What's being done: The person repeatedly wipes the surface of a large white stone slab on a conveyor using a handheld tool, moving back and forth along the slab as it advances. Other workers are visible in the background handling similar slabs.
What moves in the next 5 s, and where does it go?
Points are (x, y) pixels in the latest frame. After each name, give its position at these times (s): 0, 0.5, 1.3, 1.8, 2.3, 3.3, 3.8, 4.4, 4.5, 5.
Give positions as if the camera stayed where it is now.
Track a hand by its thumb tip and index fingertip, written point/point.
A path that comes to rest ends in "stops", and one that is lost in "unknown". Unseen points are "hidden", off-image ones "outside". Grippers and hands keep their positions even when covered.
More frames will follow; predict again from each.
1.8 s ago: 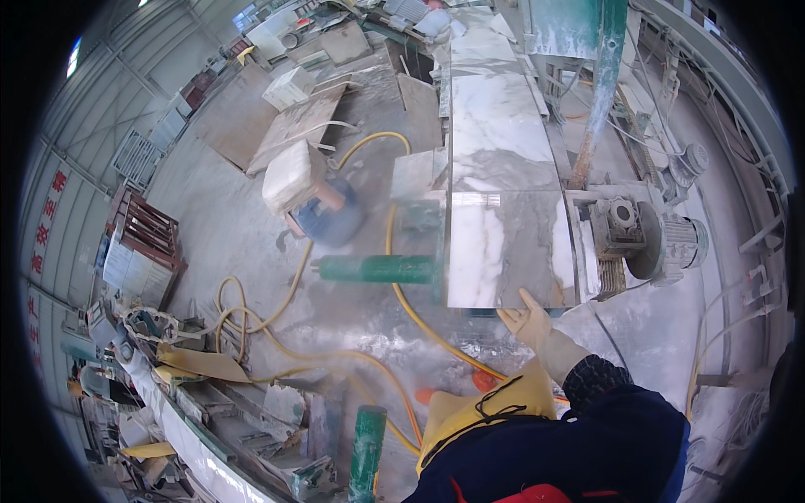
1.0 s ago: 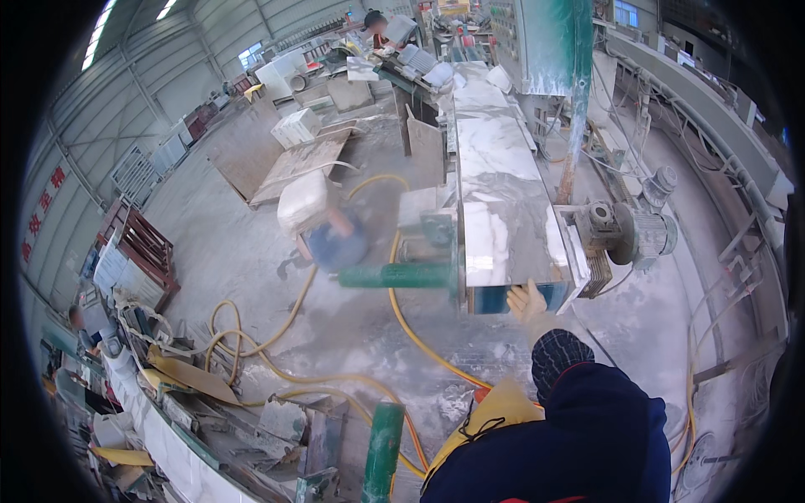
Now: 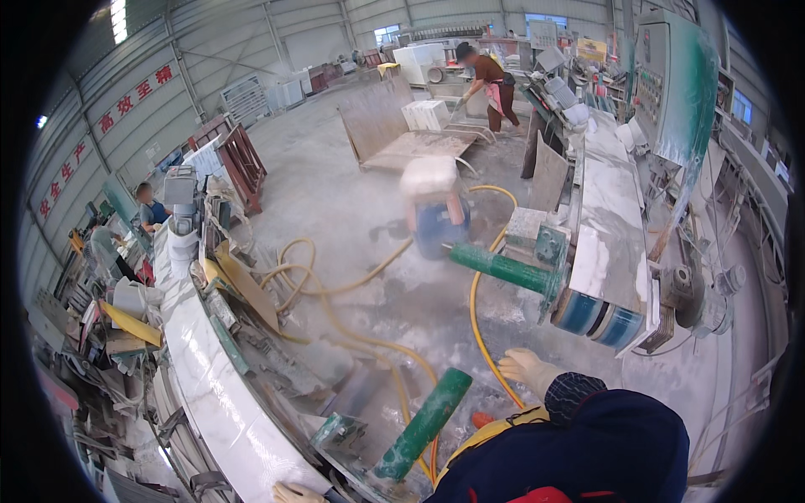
left hand: (288, 484)/(280, 486) (289, 487)/(281, 488) (295, 492)/(285, 494) (297, 494)/(289, 497) (300, 498)/(291, 499) outside/(299, 502) outside outside stops
right hand: (507, 352)/(506, 353) (508, 365)/(507, 368) (502, 370)/(502, 371) (500, 373)/(500, 373) (496, 374)/(496, 376) (502, 376)/(501, 379) (497, 376)/(496, 378) stops

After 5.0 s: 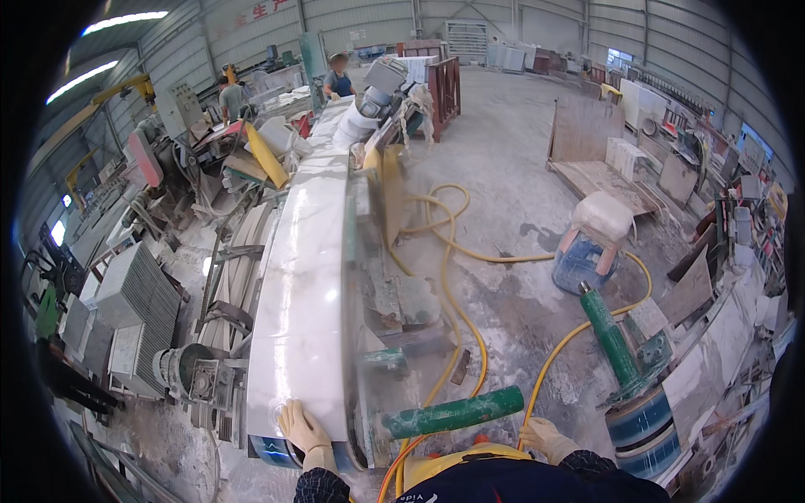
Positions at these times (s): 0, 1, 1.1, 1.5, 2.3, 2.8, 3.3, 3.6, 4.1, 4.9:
white marble tile with grey band: (298, 386) (298, 386) (298, 386) (298, 386) (298, 386) (298, 386) (266, 414) (266, 416) (272, 431) (544, 390)
left hand: (305, 412)/(299, 403) (305, 420)/(300, 412) (305, 421)/(300, 413) (305, 425)/(301, 415) (306, 430)/(301, 422) (307, 434)/(301, 426) (312, 440)/(304, 428) (315, 442)/(306, 430) (299, 457)/(306, 458) (438, 378)/(440, 371)
right hand: (530, 420)/(527, 419) (525, 423)/(523, 422) (524, 423)/(522, 422) (523, 424)/(521, 423) (521, 425)/(519, 425) (526, 416)/(523, 416) (394, 391)/(389, 386) (333, 392)/(334, 388) (316, 420)/(320, 420) (514, 409)/(505, 397)

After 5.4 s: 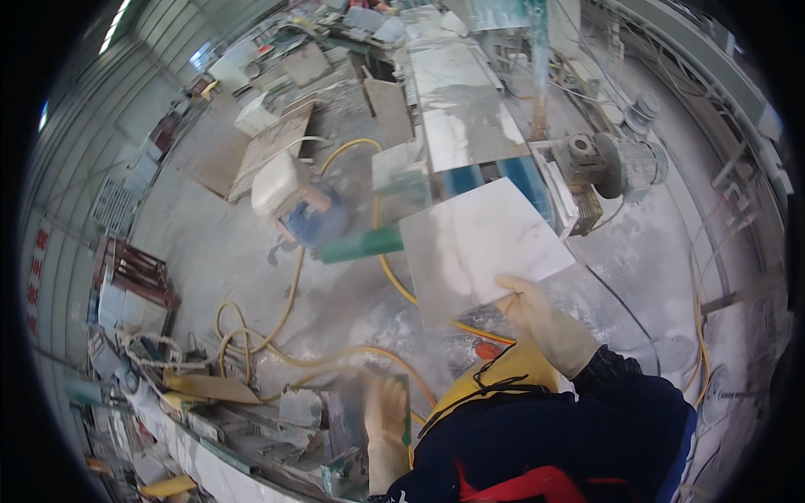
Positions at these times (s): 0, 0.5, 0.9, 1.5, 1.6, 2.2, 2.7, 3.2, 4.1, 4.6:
white marble tile with grey band: (482, 249) (503, 215) (500, 200) (497, 194) (496, 193) (497, 192) (493, 194) (489, 191) stops
left hand: (375, 386)/(380, 379) (367, 378)/(370, 371) (363, 395)/(368, 386) (370, 396)/(371, 393) (372, 396)/(372, 393) (368, 384)/(370, 380) (364, 397)/(367, 389) (377, 418)/(378, 410) outside outside
right hand: (501, 278)/(489, 269) (511, 249)/(507, 241) (507, 236)/(506, 228) (505, 234)/(503, 227) (506, 235)/(503, 228) (504, 233)/(502, 225) (501, 237)/(498, 231) (510, 224)/(507, 225) (450, 288)/(445, 291) (406, 306)/(406, 310)

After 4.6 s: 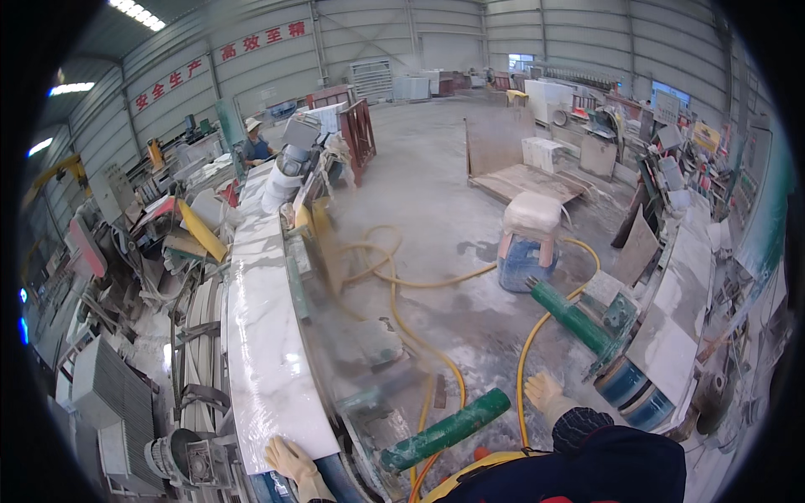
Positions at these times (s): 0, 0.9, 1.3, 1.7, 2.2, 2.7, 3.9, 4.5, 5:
left hand: (289, 444)/(277, 440) (295, 443)/(285, 441) (296, 446)/(285, 443) (296, 449)/(284, 445) (300, 452)/(286, 447) (300, 456)/(287, 451) (302, 466)/(291, 460) (303, 471)/(294, 465) (302, 474)/(295, 468)
right hand: (543, 372)/(535, 376) (540, 389)/(532, 381) (536, 391)/(527, 384) (534, 394)/(525, 387) (533, 398)/(528, 392) (530, 400)/(526, 393) (533, 386)/(521, 382) (536, 371)/(526, 377) (535, 376)/(527, 382)

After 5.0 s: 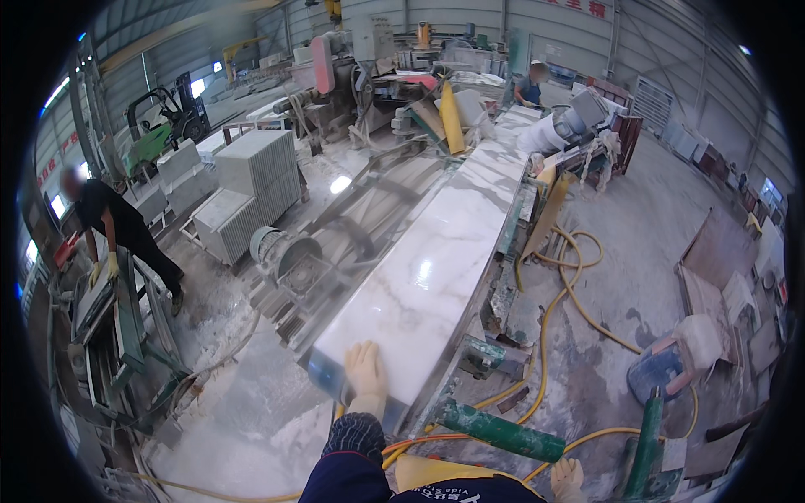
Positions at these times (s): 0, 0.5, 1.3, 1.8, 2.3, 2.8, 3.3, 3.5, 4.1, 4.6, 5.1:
white marble tile with tan veins: (385, 334) (385, 334) (385, 334) (385, 334) (385, 334) (385, 334) (379, 351) (378, 351) (377, 358) (409, 362) (587, 428)
left hand: (377, 356)/(376, 347) (374, 360)/(373, 352) (370, 366)/(369, 356) (367, 369)/(367, 360) (367, 373)/(366, 362) (370, 380)/(368, 367) (369, 385)/(368, 369) (369, 387)/(367, 371) (356, 392)/(345, 387) (365, 392)/(371, 386) (534, 401)/(534, 392)
right hand: (580, 462)/(570, 459) (575, 465)/(565, 461) (572, 466)/(562, 464) (572, 464)/(563, 462) (592, 441)/(597, 437) (486, 371)/(482, 366) (443, 342)/(445, 340) (440, 342)/(442, 340) (428, 358)/(428, 353) (448, 403)/(452, 382) (582, 471)/(587, 451)

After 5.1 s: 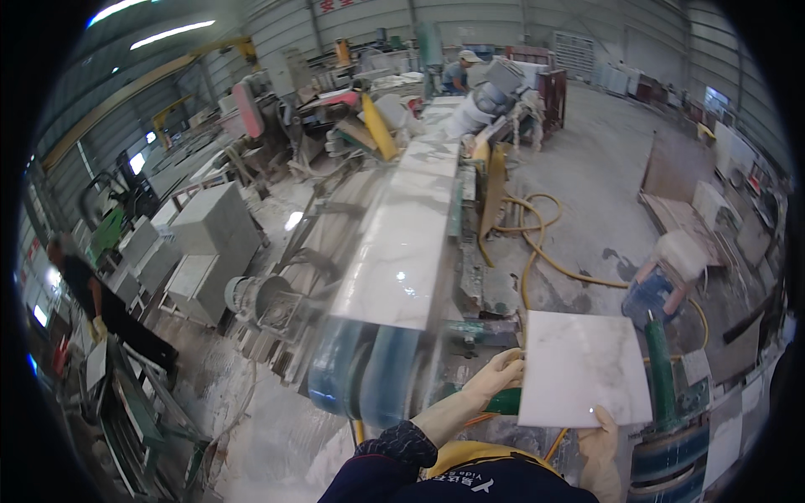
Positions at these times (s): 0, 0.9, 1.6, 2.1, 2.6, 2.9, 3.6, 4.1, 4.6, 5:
white marble tile with tan veins: (584, 370) (672, 480) (686, 469) (682, 467) (678, 468) (685, 465) hidden hidden hidden hidden
left hand: (522, 360)/(523, 353) (596, 384)/(593, 382) (575, 378)/(568, 374) (576, 378)/(567, 375) (570, 385)/(566, 382) (540, 380)/(539, 378) (403, 340)/(394, 325) (412, 333)/(404, 322) (411, 337)/(403, 324) (409, 339)/(402, 328)
right hand: (597, 412)/(596, 392) (645, 496)/(649, 491) (660, 484)/(662, 480) (653, 482)/(655, 480) (642, 486)/(640, 478) (637, 468)/(627, 459) (608, 418)/(598, 415) (603, 366)/(596, 365) (566, 364)/(559, 364) (561, 369)/(558, 371)

